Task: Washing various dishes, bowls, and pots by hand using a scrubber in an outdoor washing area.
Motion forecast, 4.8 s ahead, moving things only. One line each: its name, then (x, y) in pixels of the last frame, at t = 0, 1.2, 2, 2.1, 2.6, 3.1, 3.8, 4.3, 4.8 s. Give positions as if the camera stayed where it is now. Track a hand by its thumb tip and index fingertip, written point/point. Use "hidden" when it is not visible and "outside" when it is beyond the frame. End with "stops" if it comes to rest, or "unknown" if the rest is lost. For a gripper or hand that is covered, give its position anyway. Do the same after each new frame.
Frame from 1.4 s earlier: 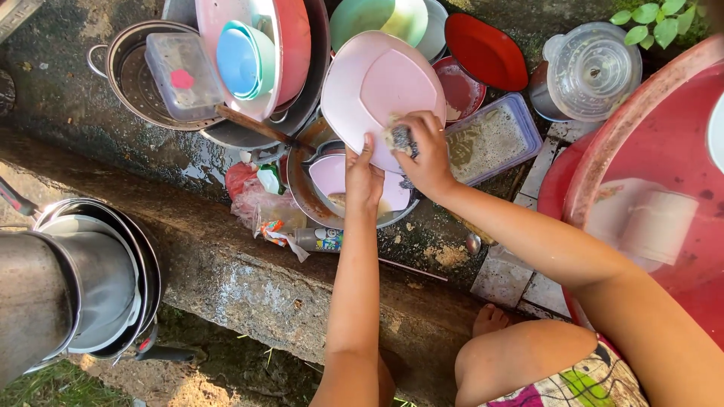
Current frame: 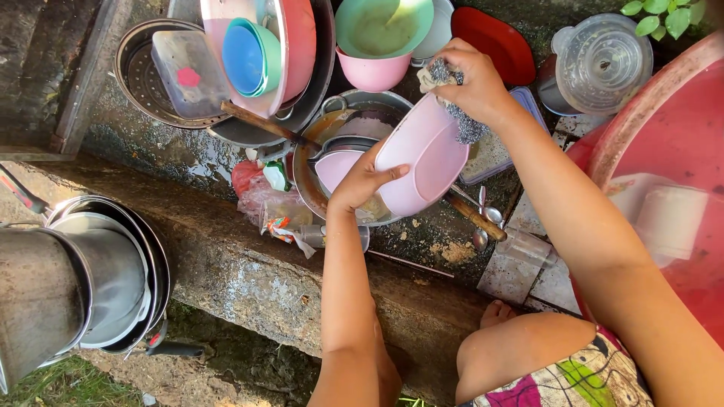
pale pink square bowl: (421, 156) (414, 171) (415, 149) (412, 156) (417, 137) (423, 152) (434, 74) (397, 71) (403, 120)
steel wool scrubber with beige sponge: (448, 90) (411, 122) (440, 98) (424, 110) (402, 126) (426, 102) (537, 59) (483, 113) (507, 136)
left hand: (408, 171)/(406, 136) (410, 161)/(404, 127) (404, 162)/(400, 127) (404, 161)/(400, 127) (409, 151)/(399, 115) (426, 150)/(420, 116) (443, 131)/(481, 97) (326, 118)/(354, 114) (364, 146)/(371, 138)
right hand: (431, 92)/(427, 68) (421, 138)/(397, 129) (426, 97)/(428, 78) (414, 115)/(410, 99) (406, 138)/(392, 127) (422, 120)/(411, 103) (515, 49)/(532, 43) (469, 93)/(471, 83) (500, 109)/(505, 101)

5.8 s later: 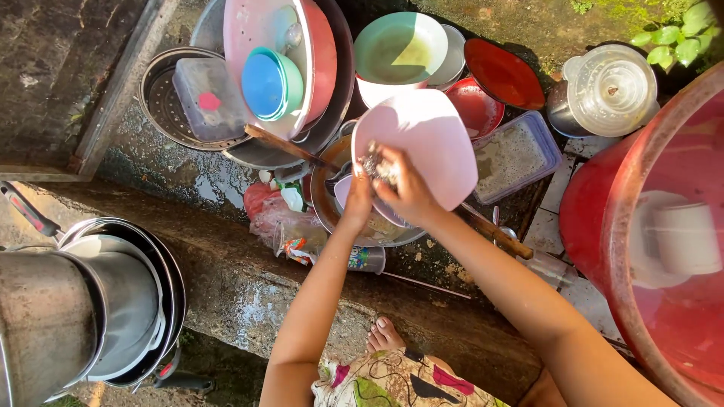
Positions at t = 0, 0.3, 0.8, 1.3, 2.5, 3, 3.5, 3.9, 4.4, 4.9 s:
pale pink square bowl: (416, 149) (403, 160) (402, 135) (598, 93) (513, 55) (610, 66) outside (691, 215) stops
steel wool scrubber with beige sponge: (378, 167) (426, 143) (447, 155) hidden (443, 144) (445, 147) (441, 149) (447, 149) (522, 144) (497, 191)
left hand: (365, 168)/(368, 156) (351, 171)/(361, 160) (373, 154)/(371, 132) (588, 125)/(572, 46) (441, 144)/(439, 137) (445, 145)/(439, 142) (441, 143)/(439, 138) (442, 141)/(441, 137) (473, 157)/(470, 151) (463, 213)/(475, 194)
right hand: (385, 174)/(394, 142) (421, 156)/(429, 129) (445, 165)/(455, 147) (487, 165)/(500, 159) (498, 93)/(514, 70) (652, 89)/(682, 78) outside (613, 119)/(633, 96) (509, 164)/(529, 155) (503, 198)/(493, 191)

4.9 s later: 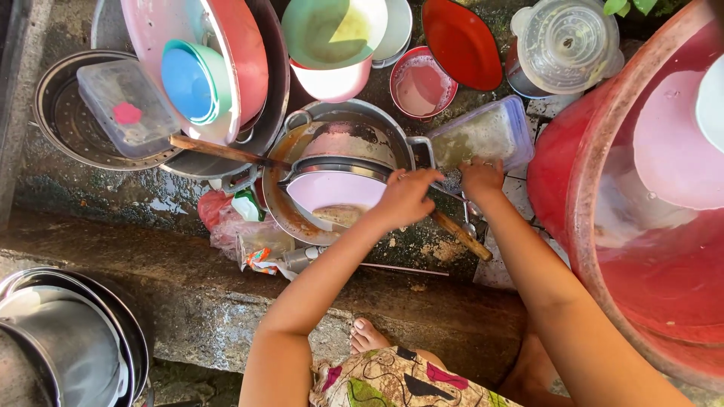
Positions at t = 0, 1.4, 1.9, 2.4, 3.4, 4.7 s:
steel wool scrubber with beige sponge: (462, 172) (472, 197) (456, 206) (456, 206) (429, 200) (327, 193)
red plate with black underside: (462, 43) (462, 43) (440, 62) (366, 163) (293, 172) (202, 313)
clear rectangular soap tub with purple rim: (480, 138) (465, 210) stops
small dark pan with wooden handle: (342, 194) (335, 197) (334, 196) (328, 199) stops
left hand: (429, 201)/(439, 179) (411, 244)/(413, 230) (423, 220)/(424, 210) (377, 142)/(370, 121) (355, 156)/(334, 123) (361, 212)/(348, 177)
right hand: (470, 173)/(460, 165) (482, 209)/(466, 186) (458, 108)/(460, 80) (399, 207)/(391, 191) (436, 217)/(442, 182) (360, 200)/(335, 154)

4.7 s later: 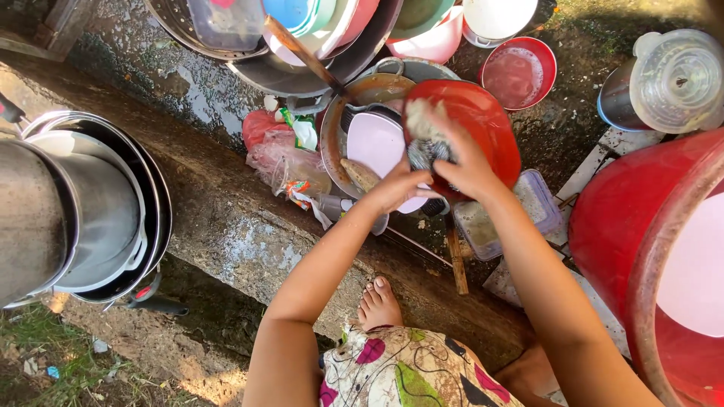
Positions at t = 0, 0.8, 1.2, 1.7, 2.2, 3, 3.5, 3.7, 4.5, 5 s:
steel wool scrubber with beige sponge: (425, 138) (456, 135) (431, 154) (423, 156) (419, 166) (411, 126) (463, 129) (460, 108) (405, 147) (419, 118)
red plate with black underside: (464, 136) (443, 141) (441, 131) (441, 135) (456, 150) (450, 137) (423, 120) (450, 143) (422, 126) (440, 135)
left hand: (429, 177)/(424, 141) (410, 184)/(406, 139) (409, 181)/(400, 134) (412, 183)/(397, 138) (419, 199)/(423, 178) (412, 167)/(420, 146) (373, 132)/(397, 134) (395, 142)/(414, 143) (367, 131)/(380, 123) (388, 127)/(398, 122)
right hand: (445, 160)/(444, 105) (439, 157)/(462, 140) (428, 177)/(428, 148) (420, 172)/(421, 154) (414, 170)/(420, 147) (410, 129)/(417, 121) (449, 154)/(451, 134) (444, 124)/(455, 101) (407, 166)/(404, 150) (415, 144)/(425, 102)

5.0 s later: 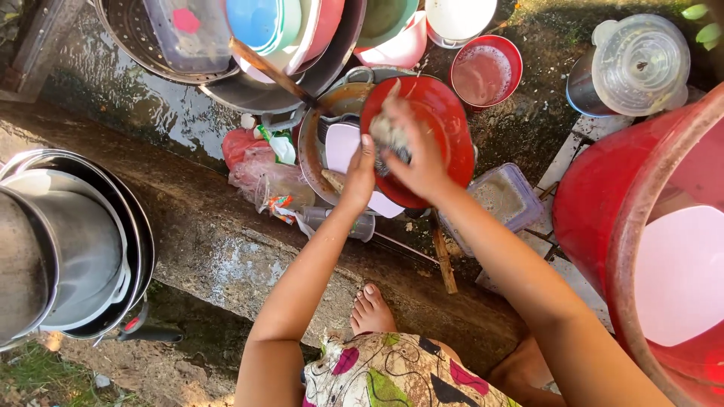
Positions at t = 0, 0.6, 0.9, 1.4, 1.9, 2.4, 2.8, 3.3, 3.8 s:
steel wool scrubber with beige sponge: (390, 127) (389, 130) (396, 135) (432, 108) (397, 161) (393, 118) (434, 139) (401, 179) (400, 132)
red plate with black underside: (419, 140) (416, 145) (423, 140) (410, 142) (403, 94) (435, 144) (417, 140) (416, 138) (435, 159)
left hand: (364, 138)/(376, 132) (365, 136)/(378, 132) (368, 136)/(379, 132) (372, 146)/(371, 129) (364, 126)/(358, 104) (376, 142)/(380, 127) (363, 137)/(364, 124) (360, 133)/(360, 127) (378, 141)/(379, 127)
right hand: (392, 151)/(396, 110) (388, 151)/(386, 123) (390, 155)/(385, 133) (423, 119)/(433, 103) (400, 156)/(405, 142) (394, 130)/(402, 111) (431, 153)/(429, 129) (410, 192)/(396, 172) (401, 150)/(400, 117)

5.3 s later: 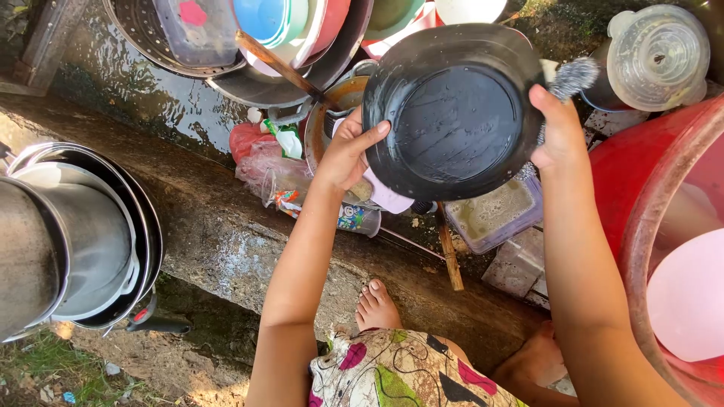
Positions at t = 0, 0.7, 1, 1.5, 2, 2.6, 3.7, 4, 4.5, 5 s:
steel wool scrubber with beige sponge: (568, 79) (441, 101) (426, 133) (455, 96) (451, 158) (485, 128) (437, 115) (460, 116) (444, 108) (436, 105)
red plate with black underside: (455, 113) (433, 153) (429, 154) (432, 153) (417, 88) (422, 83) (417, 117) (409, 120) (425, 152) (423, 153)
left hand: (387, 128)/(391, 105) (423, 166)/(428, 143) (418, 170)/(424, 142) (417, 175)/(423, 143) (389, 136)/(395, 105) (370, 124)/(380, 100) (378, 140)/(389, 119) (365, 147)/(375, 130) (407, 172)/(413, 142) (406, 177)/(413, 146)
right hand: (533, 94)/(519, 75) (421, 109)/(441, 90) (412, 137)/(431, 119) (432, 98)/(449, 86) (450, 130)/(449, 129) (483, 105)/(492, 100) (420, 128)/(446, 105) (438, 124)/(456, 111) (419, 116)/(442, 102) (413, 120)/(432, 103)

